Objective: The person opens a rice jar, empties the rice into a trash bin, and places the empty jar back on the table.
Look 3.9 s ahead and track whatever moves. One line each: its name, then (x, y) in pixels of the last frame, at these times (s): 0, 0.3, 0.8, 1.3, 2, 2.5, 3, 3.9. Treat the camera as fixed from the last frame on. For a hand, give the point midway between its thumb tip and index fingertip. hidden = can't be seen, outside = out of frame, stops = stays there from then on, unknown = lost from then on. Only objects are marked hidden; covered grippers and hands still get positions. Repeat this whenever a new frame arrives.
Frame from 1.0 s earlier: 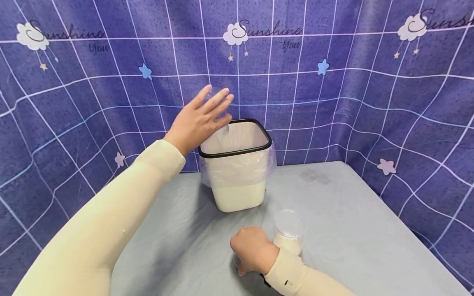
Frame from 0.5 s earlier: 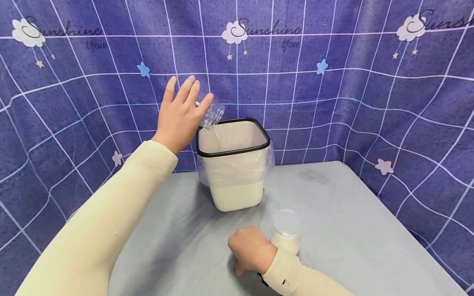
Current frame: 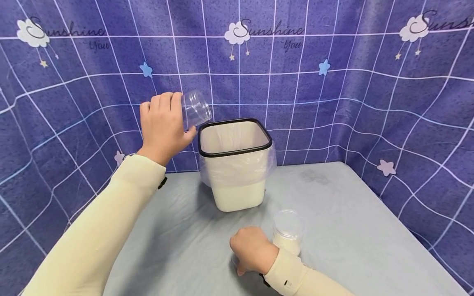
empty clear plastic jar: (189, 111) (186, 125) (185, 154) (186, 185) (202, 206) (207, 213) (206, 222) (196, 237)
clear round plastic lid: hidden hidden hidden hidden hidden (242, 260) (241, 257) (229, 254)
left hand: (181, 111) (180, 127) (182, 155) (183, 187) (198, 206) (202, 214) (202, 223) (195, 237)
right hand: (237, 266) (237, 266) (237, 265) (236, 265) (235, 265) (236, 264) (236, 264) (224, 259)

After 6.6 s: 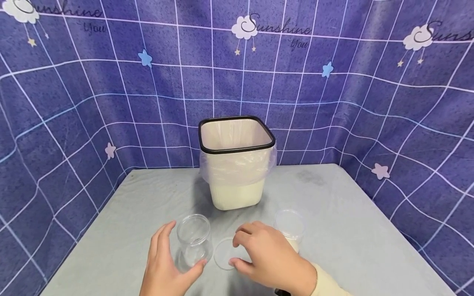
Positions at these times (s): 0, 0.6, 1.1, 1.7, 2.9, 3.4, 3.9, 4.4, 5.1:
left hand: (184, 240) (203, 242) (221, 242) (237, 245) (261, 239) (264, 239) (273, 239) stops
right hand: (230, 254) (250, 237) (264, 228) (275, 221) (279, 219) (278, 221) stops

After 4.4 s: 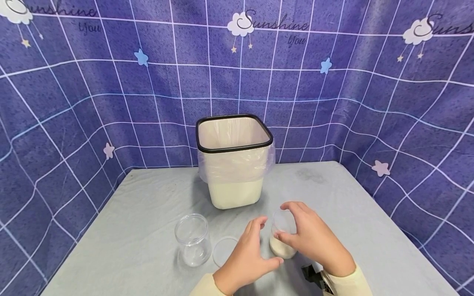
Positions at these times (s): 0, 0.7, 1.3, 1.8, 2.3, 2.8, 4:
clear plastic jar of rice: (284, 234) (283, 236) (277, 236) (266, 235) (255, 230) (250, 227) (250, 229)
clear round plastic screw lid: (287, 222) (286, 223) (281, 221) (272, 219) (259, 217) (253, 215) (252, 216)
left hand: (270, 238) (269, 238) (268, 239) (267, 238) (255, 229) (249, 225) (249, 227)
right hand: (273, 220) (273, 221) (269, 219) (259, 217) (246, 213) (238, 212) (241, 216)

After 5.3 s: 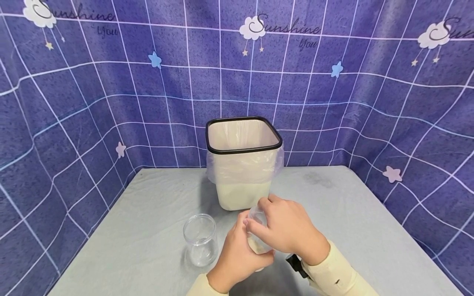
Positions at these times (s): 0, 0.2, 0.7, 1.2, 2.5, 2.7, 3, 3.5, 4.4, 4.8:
clear plastic jar of rice: (259, 237) (259, 238) (259, 239) (259, 240) (259, 247) (259, 245) (258, 241) (256, 232) stops
left hand: (261, 233) (262, 234) (262, 235) (262, 236) (266, 239) (264, 236) (260, 232) (254, 228) stops
right hand: (253, 221) (253, 222) (253, 221) (253, 221) (252, 223) (250, 222) (246, 217) (244, 207) (247, 217) (248, 217)

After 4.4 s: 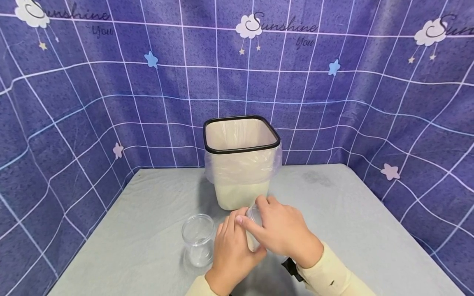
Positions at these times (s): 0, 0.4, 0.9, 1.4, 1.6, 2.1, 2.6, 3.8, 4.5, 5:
clear plastic jar of rice: (255, 231) (254, 232) (255, 234) (256, 235) (255, 236) (256, 243) (256, 249) (254, 250) (253, 249) (255, 237)
left hand: (251, 228) (251, 229) (253, 231) (256, 232) (257, 234) (261, 238) (263, 241) (260, 244) (258, 239) (256, 231)
right hand: (245, 217) (246, 217) (247, 217) (248, 220) (247, 221) (249, 224) (249, 225) (240, 229) (242, 222) (246, 213)

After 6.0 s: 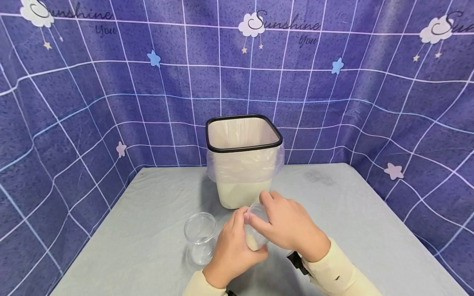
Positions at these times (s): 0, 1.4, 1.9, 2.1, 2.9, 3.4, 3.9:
clear plastic jar of rice: (256, 230) (258, 237) (258, 242) (258, 242) (257, 246) (257, 246) (256, 242)
left hand: (253, 228) (260, 233) (262, 235) stops

